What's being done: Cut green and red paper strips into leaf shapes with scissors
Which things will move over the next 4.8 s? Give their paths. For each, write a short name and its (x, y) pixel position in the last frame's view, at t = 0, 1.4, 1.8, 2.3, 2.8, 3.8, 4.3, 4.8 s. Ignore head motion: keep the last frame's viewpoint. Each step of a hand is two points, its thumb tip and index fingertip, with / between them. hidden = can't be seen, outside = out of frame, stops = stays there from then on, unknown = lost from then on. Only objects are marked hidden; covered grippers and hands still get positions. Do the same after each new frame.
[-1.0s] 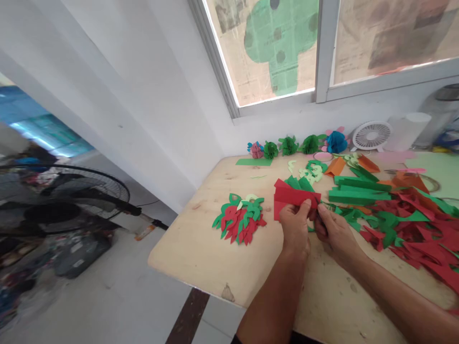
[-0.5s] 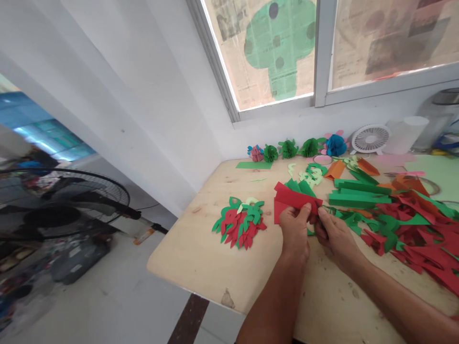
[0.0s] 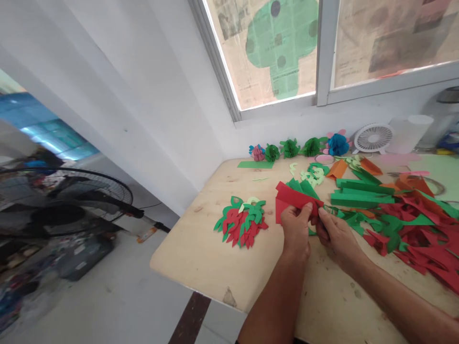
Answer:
right hand: (319, 208)/(319, 229) (318, 209)/(326, 236) (318, 209)/(319, 230) stops

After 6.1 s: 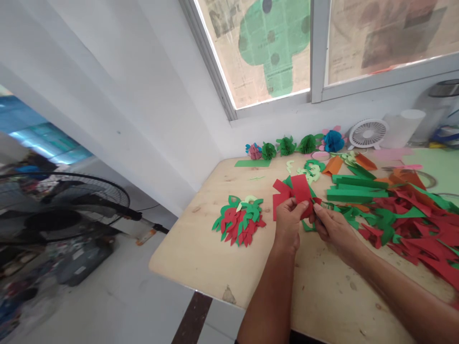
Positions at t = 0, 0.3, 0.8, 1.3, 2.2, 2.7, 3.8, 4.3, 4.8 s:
red paper strip: (303, 196) (303, 197) (303, 196) (305, 196) (307, 197) (303, 196) (328, 261) (319, 267) (335, 289)
small dark scissors: (316, 215) (315, 215) (315, 215) (315, 214) (314, 215) (312, 210) (354, 251) (372, 254) (372, 288)
left hand: (310, 200)/(307, 205) (307, 199)/(304, 205) (308, 200)/(304, 206) (307, 201)/(305, 207) (308, 200)/(304, 207) (305, 198)/(303, 205) (323, 261)/(319, 265) (321, 276)/(312, 276) (337, 299)/(320, 271)
right hand: (313, 204)/(312, 223) (312, 204)/(311, 224) (311, 204)/(311, 224) (311, 205)/(311, 224) (311, 205)/(312, 224) (310, 205)/(310, 225) (332, 260)/(341, 270) (354, 257)/(345, 250) (349, 290)/(353, 303)

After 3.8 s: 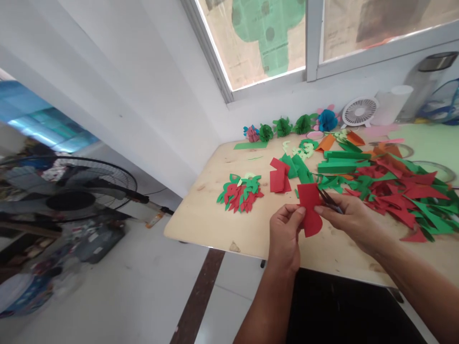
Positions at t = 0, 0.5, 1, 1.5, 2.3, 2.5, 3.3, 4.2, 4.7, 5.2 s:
red paper strip: (310, 209) (303, 214) (314, 227) (304, 223) (318, 233) (319, 232) (325, 231) (322, 229) (319, 231) (313, 230)
small dark scissors: (330, 201) (344, 202) (341, 223) (340, 223) hidden hidden hidden hidden hidden (320, 227)
left hand: (306, 208)/(303, 213) (303, 218)/(297, 221) (313, 230)/(303, 217) (305, 225)/(304, 228) (317, 234)/(316, 239) (320, 234)/(316, 242) (325, 232)/(321, 247) (325, 229)/(321, 247) (315, 228)/(317, 235) (310, 222)/(312, 221)
right hand: (313, 208)/(320, 215) (329, 205)/(325, 202) (323, 226)/(327, 236) (339, 227)/(327, 219) (333, 239)/(318, 239) (332, 236)/(318, 238) (334, 232)/(338, 257) (330, 232)/(332, 252) (323, 238)/(322, 244) (319, 228)/(311, 237)

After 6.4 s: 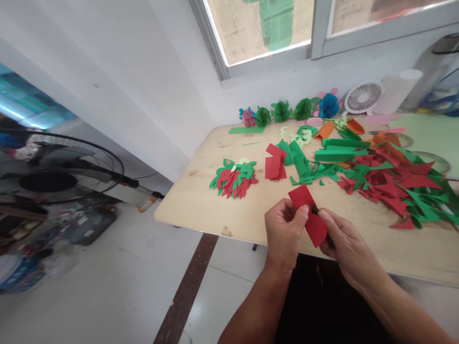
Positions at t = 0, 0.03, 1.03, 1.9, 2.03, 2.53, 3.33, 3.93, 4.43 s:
red paper strip: (308, 215) (308, 215) (307, 217) (302, 218) (302, 219) (302, 218) (301, 219) (301, 220) (303, 223)
left hand: (309, 205)/(308, 209) (310, 205)/(309, 209) (311, 208)/(311, 206) (309, 211)/(306, 210) (309, 211)/(307, 211) (308, 211)/(306, 211) (307, 212)/(303, 212) (306, 208)/(301, 212) (308, 212)/(302, 216)

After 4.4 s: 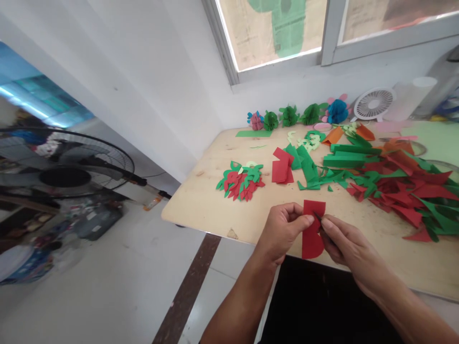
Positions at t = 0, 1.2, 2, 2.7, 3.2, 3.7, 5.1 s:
red paper strip: (313, 229) (319, 234) (314, 240) (310, 228) (307, 215) (301, 209) (310, 223)
small dark scissors: (321, 226) hidden hidden (328, 219) (333, 209) (328, 197) (317, 214)
left hand: (318, 218)/(311, 221) (324, 218)/(320, 224) (322, 217)/(317, 224) (312, 205)/(307, 211) (299, 206)/(293, 212) (301, 207)/(305, 210) (318, 225)/(321, 218)
right hand: (318, 220)/(323, 239) (324, 221)/(327, 239) (321, 219)/(321, 236) (325, 212)/(326, 230) (313, 212)/(315, 218) (308, 202)/(315, 208) (311, 215)/(328, 233)

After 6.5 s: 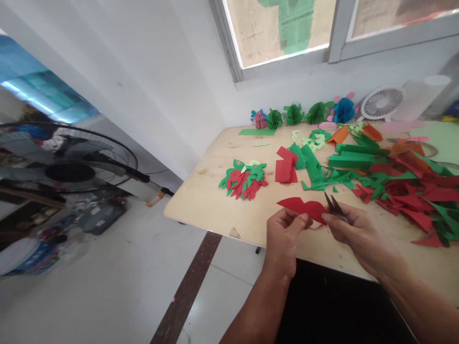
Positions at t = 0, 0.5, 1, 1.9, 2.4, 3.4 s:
red paper strip: (304, 208) (294, 203) (298, 205) stops
small dark scissors: (336, 209) (340, 213) (324, 227) (321, 225) stops
left hand: (309, 214)/(306, 219) (303, 205)/(303, 204) (308, 205)/(311, 215) (308, 204)/(314, 213) stops
right hand: (320, 214)/(321, 218) (338, 200)/(324, 209) (322, 214)/(315, 234) (319, 212)/(314, 234) stops

